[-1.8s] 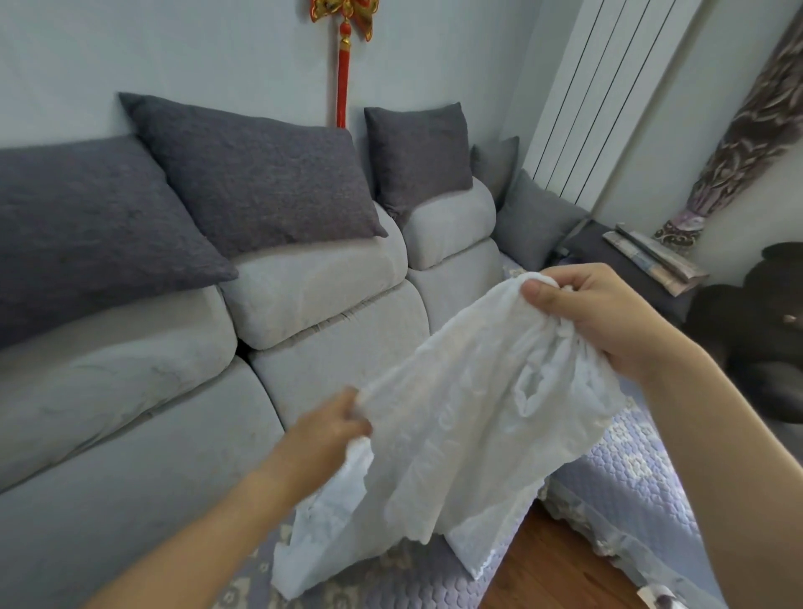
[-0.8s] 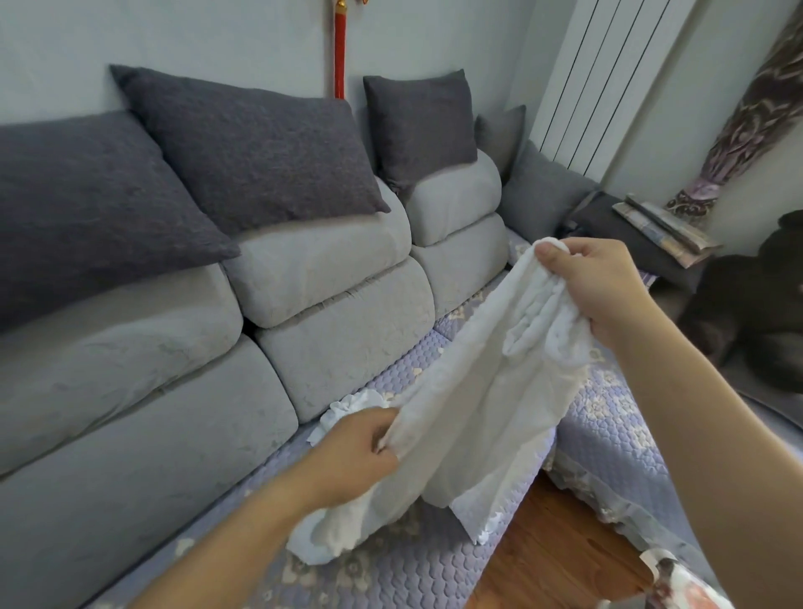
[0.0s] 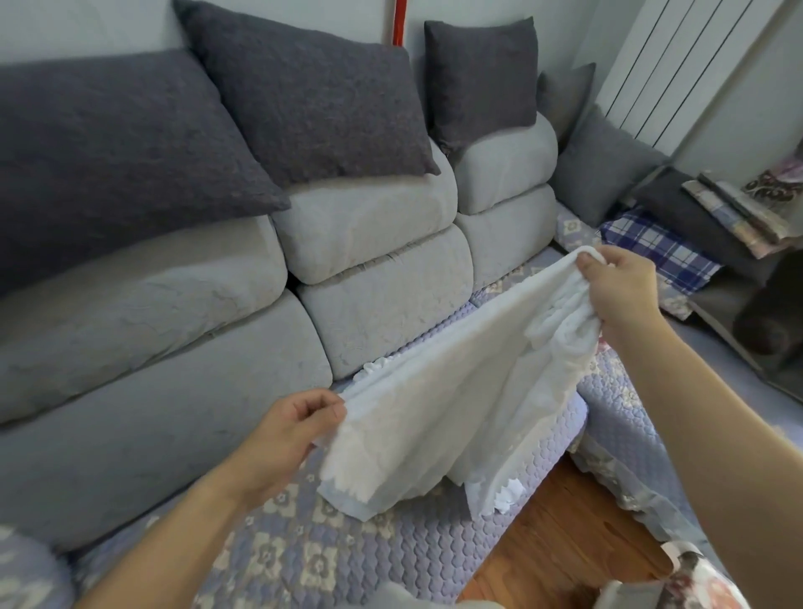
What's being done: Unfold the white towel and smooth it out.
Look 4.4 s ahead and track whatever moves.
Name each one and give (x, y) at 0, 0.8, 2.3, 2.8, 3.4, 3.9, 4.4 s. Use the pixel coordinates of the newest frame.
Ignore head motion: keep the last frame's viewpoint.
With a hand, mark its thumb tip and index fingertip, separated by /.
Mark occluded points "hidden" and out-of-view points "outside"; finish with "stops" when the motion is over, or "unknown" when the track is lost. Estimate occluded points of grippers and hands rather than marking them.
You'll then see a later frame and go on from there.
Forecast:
white embossed towel: (464, 396) (455, 397) (426, 427) (427, 437) (438, 444) (432, 476) (530, 365)
left hand: (357, 414)/(349, 424) (327, 434)/(365, 415) (312, 364)/(296, 366) (326, 381)/(308, 375) (332, 389)/(316, 395) (272, 389)/(285, 391) (394, 166)/(386, 181)
right hand: (582, 254)/(574, 251) (562, 270)/(556, 265) (560, 373)/(555, 363) (568, 378)/(562, 374) (573, 369)/(570, 354) (549, 506)/(546, 501) (674, 250)/(670, 259)

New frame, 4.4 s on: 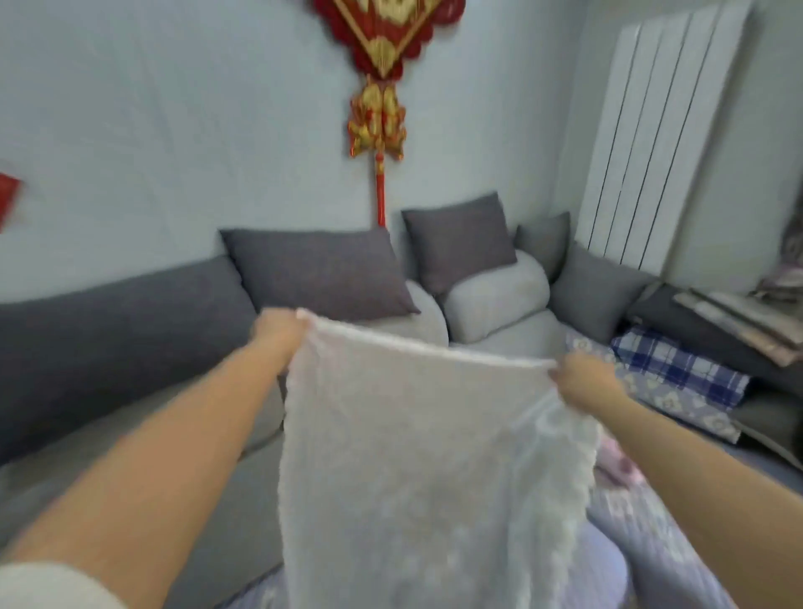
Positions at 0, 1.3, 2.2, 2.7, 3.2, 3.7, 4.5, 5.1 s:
white embossed towel: (433, 483) outside (427, 599) (600, 384) (698, 187) (618, 352) (626, 474) (625, 483)
left hand: (311, 324)/(311, 334) outside (323, 451)/(329, 427) (517, 280)/(523, 274) (548, 113)/(557, 96) (488, 362)/(497, 353) (456, 443)/(463, 443) (467, 431)/(481, 436)
right hand: (551, 368)/(559, 376) outside outside (698, 347)/(694, 355) outside (697, 404)/(691, 402) outside outside

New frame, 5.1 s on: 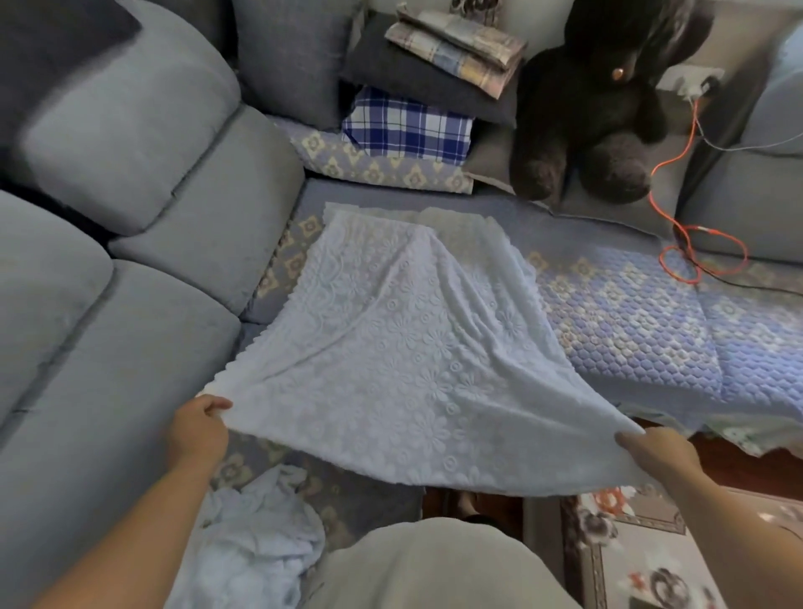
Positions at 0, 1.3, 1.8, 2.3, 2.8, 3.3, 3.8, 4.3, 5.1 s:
white embossed towel: (420, 358) (394, 304) (393, 307) (394, 305) (401, 304) (415, 304) (453, 276) (442, 273) (424, 289)
left hand: (203, 422)/(230, 409) (353, 386)/(346, 377) (357, 386)/(364, 388) (360, 375)/(369, 384) (357, 365)/(380, 374) (377, 353)/(374, 367) (434, 163)/(436, 168) (332, 136)/(329, 123) (315, 205)/(308, 193)
right hand: (619, 438)/(640, 455) (375, 380)/(371, 363) (379, 383)/(384, 382) (372, 381)/(371, 379) (378, 386)/(366, 373) (389, 388)/(374, 360) (420, 416)/(450, 384) (539, 388)/(540, 390) (550, 395)/(542, 397)

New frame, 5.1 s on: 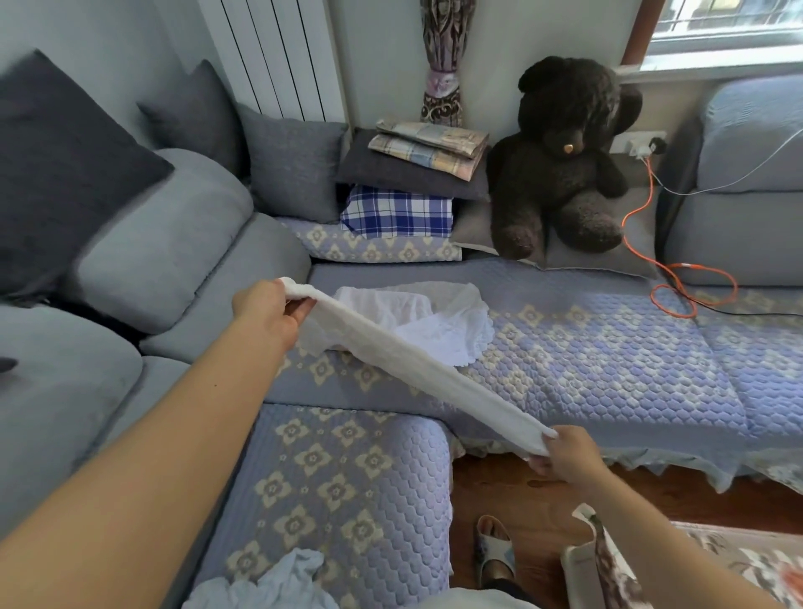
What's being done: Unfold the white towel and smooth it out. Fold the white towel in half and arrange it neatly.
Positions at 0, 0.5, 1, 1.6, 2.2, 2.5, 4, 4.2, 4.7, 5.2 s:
white embossed towel: (408, 352) (411, 355) (396, 164) (395, 80) (373, 130) (335, 180) (576, 244) (580, 250) (598, 280) (568, 298)
left hand: (306, 293)/(299, 284) (283, 332)/(284, 323) outside outside outside outside (641, 309)/(639, 307) (655, 327)/(654, 328) (749, 370)/(746, 367) (611, 379)/(605, 383)
right hand: (546, 442)/(539, 445) (581, 413)/(587, 414) outside outside outside outside (634, 195)/(620, 192) (647, 217)/(636, 214) (672, 262)/(668, 264) (664, 327)/(659, 317)

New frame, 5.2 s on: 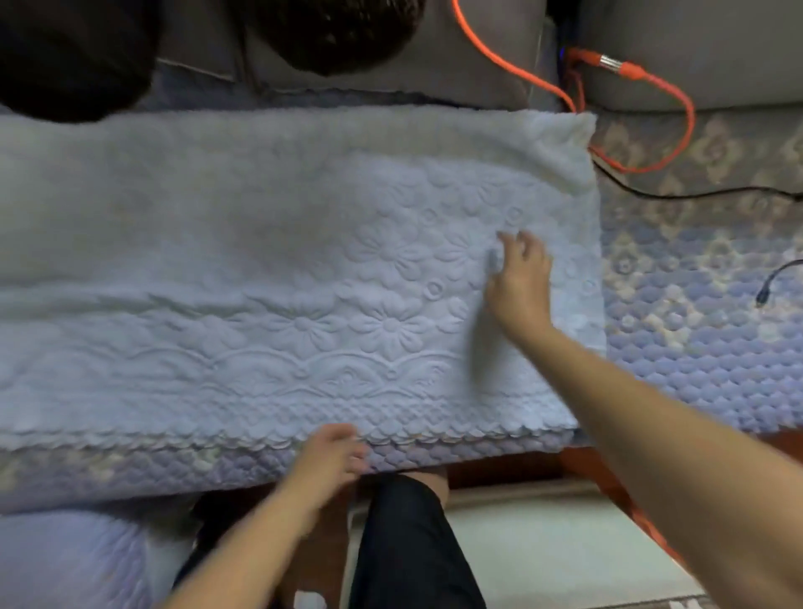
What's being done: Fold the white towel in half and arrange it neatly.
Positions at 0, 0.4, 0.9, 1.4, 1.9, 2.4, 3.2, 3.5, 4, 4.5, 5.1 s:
white embossed towel: (251, 276) (251, 276) (251, 276) (251, 276) (205, 296) (138, 296) (73, 358) (195, 318) (218, 315) (229, 310) (259, 306)
left hand: (356, 453)/(356, 439) outside outside outside outside outside outside outside outside outside (245, 499)/(287, 451)
right hand: (501, 285)/(504, 245) (274, 343)/(271, 309) outside outside outside/(11, 119) outside (120, 462)/(140, 460) (158, 453)/(168, 450) (177, 454)/(187, 451) (280, 470)/(289, 462) (518, 432)/(508, 421)

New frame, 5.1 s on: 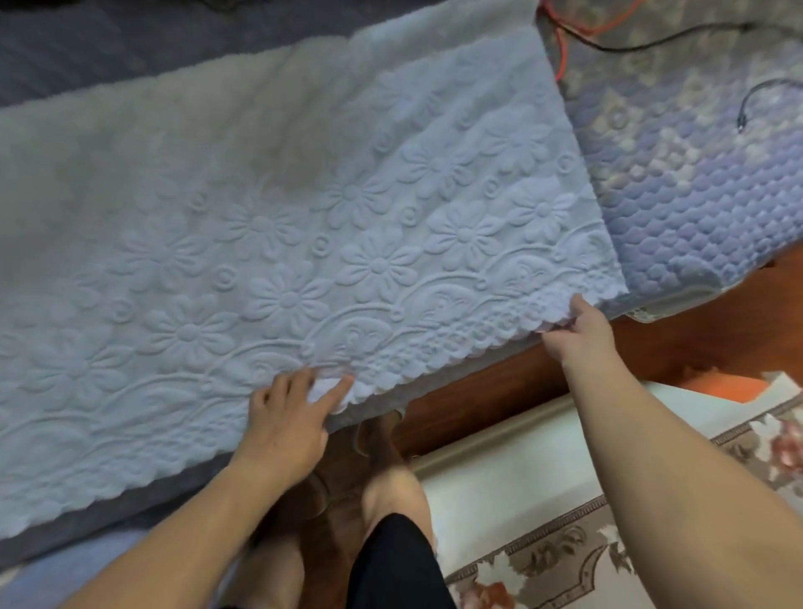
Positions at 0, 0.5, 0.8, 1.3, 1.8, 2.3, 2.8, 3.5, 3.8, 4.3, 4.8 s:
white embossed towel: (263, 264) (315, 223) (316, 221) (320, 227) (314, 192) (366, 211) (346, 226) outside (31, 355) (28, 362) outside
left hand: (316, 445)/(344, 386) (397, 317)/(403, 307) (385, 275)/(382, 235) (262, 69)/(239, 60) (408, 140)/(392, 97) (428, 170)/(418, 124) (451, 325)/(453, 275) outside/(86, 395) (90, 473)/(87, 461) (73, 487)/(84, 482) outside
right hand: (571, 295)/(557, 291) (602, 294)/(604, 295) (646, 262)/(672, 254) (566, 114)/(575, 127) (498, 35)/outside (550, 193)/(566, 160) (609, 280)/(588, 283) (90, 506)/(60, 462) (143, 383)/(130, 361) outside outside

